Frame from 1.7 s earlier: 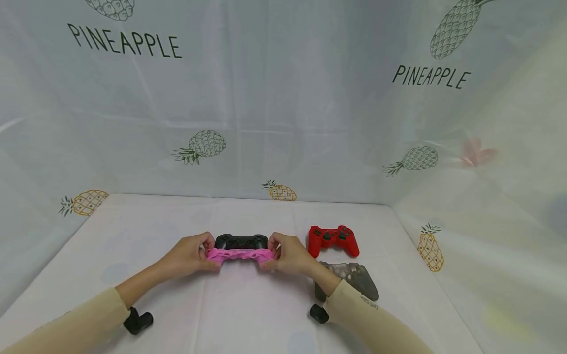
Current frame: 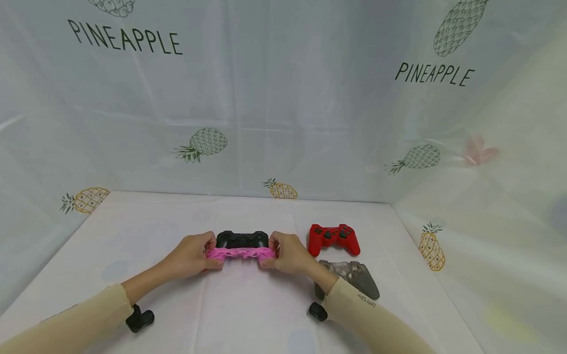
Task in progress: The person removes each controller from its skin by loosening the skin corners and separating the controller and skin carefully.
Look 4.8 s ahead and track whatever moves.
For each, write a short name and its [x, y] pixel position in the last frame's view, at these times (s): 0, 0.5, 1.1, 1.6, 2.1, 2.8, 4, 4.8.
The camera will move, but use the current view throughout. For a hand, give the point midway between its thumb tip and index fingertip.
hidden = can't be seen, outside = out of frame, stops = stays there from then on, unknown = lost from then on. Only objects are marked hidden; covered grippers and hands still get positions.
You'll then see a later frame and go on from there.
pink silicone controller skin: [241, 254] [240, 251] [240, 249] [240, 243] [240, 242] [240, 246] [240, 248] [241, 251]
left hand: [215, 263] [215, 259] [215, 258] [215, 249] [216, 248] [216, 251] [216, 256] [216, 259]
right hand: [267, 262] [267, 259] [265, 258] [264, 250] [265, 250] [265, 252] [266, 257] [265, 258]

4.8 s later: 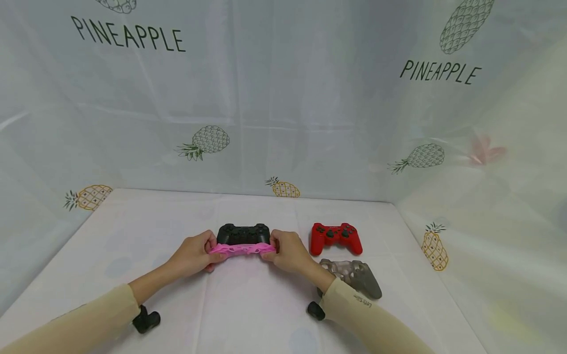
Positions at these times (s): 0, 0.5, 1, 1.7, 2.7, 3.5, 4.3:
pink silicone controller skin: [243, 250] [243, 251] [242, 251] [242, 251] [241, 255] [242, 274] [243, 283]
left hand: [219, 258] [219, 257] [219, 258] [218, 258] [221, 261] [219, 275] [223, 283]
right hand: [268, 257] [267, 257] [267, 256] [267, 257] [265, 259] [266, 275] [266, 286]

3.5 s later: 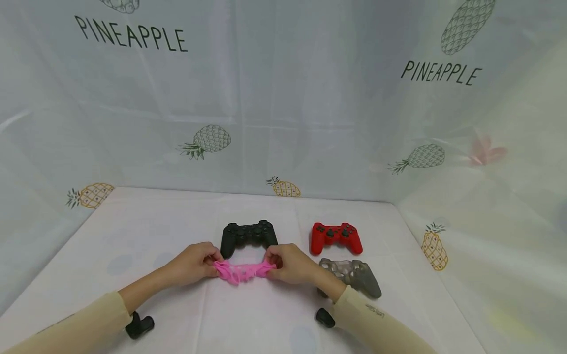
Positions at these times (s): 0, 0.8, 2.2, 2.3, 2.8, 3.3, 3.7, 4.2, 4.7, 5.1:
left hand: [220, 273] [224, 281] [219, 277] [219, 275] [217, 275] [214, 281] [215, 283] stops

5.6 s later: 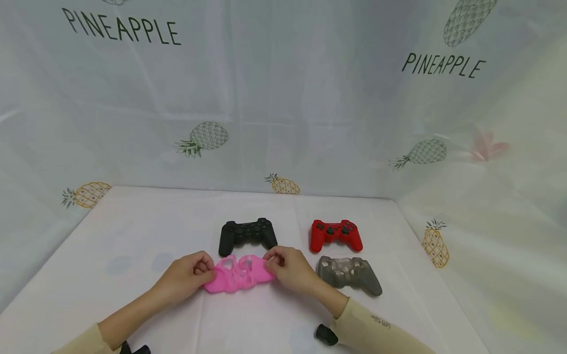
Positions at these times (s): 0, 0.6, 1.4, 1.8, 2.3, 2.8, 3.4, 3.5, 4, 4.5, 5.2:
left hand: [213, 279] [211, 278] [210, 281] [217, 275] [214, 271] [210, 274] [204, 279] [205, 280] [204, 280] [204, 264] [222, 244]
right hand: [265, 268] [267, 271] [268, 278] [265, 278] [267, 276] [267, 277] [263, 282] [264, 283] [264, 287] [271, 267] [270, 234]

